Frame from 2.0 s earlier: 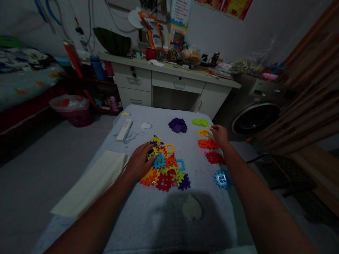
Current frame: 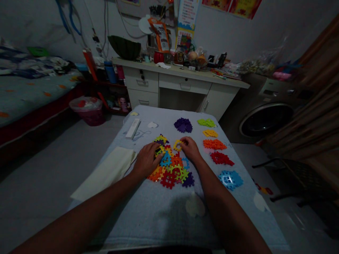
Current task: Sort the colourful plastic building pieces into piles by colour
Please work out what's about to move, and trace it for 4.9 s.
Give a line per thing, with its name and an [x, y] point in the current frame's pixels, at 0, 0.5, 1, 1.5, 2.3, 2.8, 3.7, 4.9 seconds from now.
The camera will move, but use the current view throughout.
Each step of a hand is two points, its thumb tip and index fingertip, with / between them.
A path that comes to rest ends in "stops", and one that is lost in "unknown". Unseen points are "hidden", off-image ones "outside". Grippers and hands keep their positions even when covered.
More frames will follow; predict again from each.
yellow open-frame piece: [178, 145] [195, 130] [205, 131] [213, 132] hidden hidden hidden hidden
solid yellow piece: hidden hidden hidden hidden hidden [172, 147] [181, 143] [204, 130]
left hand: [163, 154]/[161, 146] [162, 153]/[161, 146] [161, 153]/[161, 146] [162, 153]/[160, 145] [160, 150]/[159, 144] [157, 145]/[157, 141] [161, 149]/[160, 143] [157, 148]/[158, 143]
right hand: [181, 144]/[180, 142] [198, 130]/[199, 128] unknown

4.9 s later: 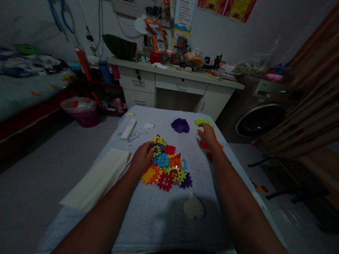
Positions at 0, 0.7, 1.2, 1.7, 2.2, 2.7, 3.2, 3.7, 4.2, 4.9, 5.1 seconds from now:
solid red piece: [170, 150] [170, 150] [174, 144] [203, 146] [209, 157] [208, 159] [208, 159] hidden hidden hidden hidden
red window piece: hidden hidden hidden hidden hidden hidden hidden [178, 155] [183, 150] [181, 152] [191, 148]
right hand: [199, 130]/[197, 126] [174, 149]/[173, 147] [179, 142]/[179, 141] [208, 146]/[205, 145] [218, 158]/[211, 158] [210, 154]/[204, 153] [179, 158]/[176, 152] [182, 155]/[183, 153] [191, 152]/[188, 151] [185, 156]/[181, 152] [194, 151]/[190, 146]

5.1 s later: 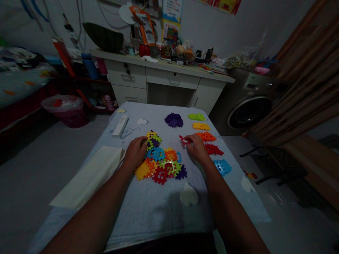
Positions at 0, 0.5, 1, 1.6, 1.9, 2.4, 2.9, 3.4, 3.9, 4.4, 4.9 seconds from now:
red window piece: [185, 141] [217, 147] [212, 148] hidden hidden hidden hidden hidden hidden hidden hidden
orange window piece: [171, 155] [171, 155] [171, 155] [171, 155] [171, 155] [176, 154] [175, 154] [175, 154] [174, 153] [177, 148] [196, 136]
left hand: [146, 143]/[148, 138] [147, 143]/[148, 139] [148, 142]/[149, 139] [151, 145]/[149, 139] [151, 145]/[149, 139] [151, 145]/[149, 139] [162, 156]/[164, 144] [161, 155]/[163, 146] [164, 157]/[165, 144] [162, 154]/[162, 147] [161, 151]/[161, 143]
right hand: [188, 144]/[184, 139] [222, 150]/[219, 146] [215, 143]/[212, 139] [173, 156]/[172, 151] [175, 155]/[172, 152] [179, 150]/[179, 148] [177, 150]/[174, 149] [178, 150]/[175, 149] [177, 149]/[175, 148] [181, 145]/[179, 143] [200, 138]/[196, 135]

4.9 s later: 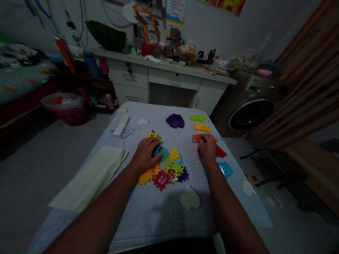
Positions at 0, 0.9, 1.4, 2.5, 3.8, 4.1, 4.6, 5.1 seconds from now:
blue window piece: [164, 154] [164, 154] [164, 154] [169, 155] [228, 161] [228, 167] stops
left hand: [163, 153]/[163, 144] [149, 140]/[148, 137] [150, 142]/[151, 139] [161, 152]/[163, 146] [157, 149]/[157, 146] [155, 147]/[155, 143] [149, 142]/[149, 140] [148, 141]/[151, 140]
right hand: [202, 140]/[198, 136] [200, 141]/[196, 138] [167, 156]/[167, 146] [176, 153]/[172, 150] [233, 157]/[227, 152] [233, 164]/[228, 159] [231, 159]/[226, 155] [163, 158]/[162, 150]

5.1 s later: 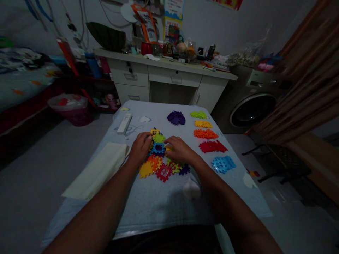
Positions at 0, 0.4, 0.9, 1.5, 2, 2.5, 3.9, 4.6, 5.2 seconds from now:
blue open-frame piece: [158, 148] [159, 148] [180, 138] [212, 159] [214, 163] [214, 163] hidden hidden hidden
solid purple piece: hidden hidden [163, 149] [163, 149] [163, 149] [162, 150] [174, 121] hidden hidden
right hand: [165, 153]/[163, 145] [158, 153]/[157, 147] [180, 138]/[179, 140] [213, 157]/[213, 158] [211, 154]/[210, 153] [164, 155]/[163, 148] [177, 124]/[176, 119] [162, 135]/[161, 134] [162, 136]/[161, 134]

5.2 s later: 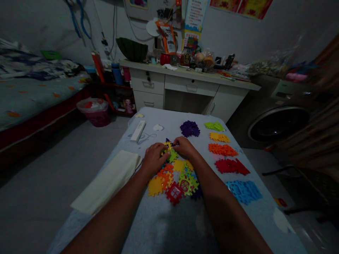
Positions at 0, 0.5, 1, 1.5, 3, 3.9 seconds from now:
purple open-frame piece: [170, 143] [176, 140] [189, 140] [195, 137] stops
left hand: [169, 153]/[168, 151] [169, 152]/[168, 151] [169, 153]/[168, 151] [168, 153]/[168, 151] [164, 147]/[167, 148] [157, 143]/[162, 143]
right hand: [175, 148]/[174, 145] [182, 140]/[180, 141] [195, 136]/[194, 137] [200, 139]/[197, 138] [198, 138]/[195, 134] [171, 150]/[169, 145]

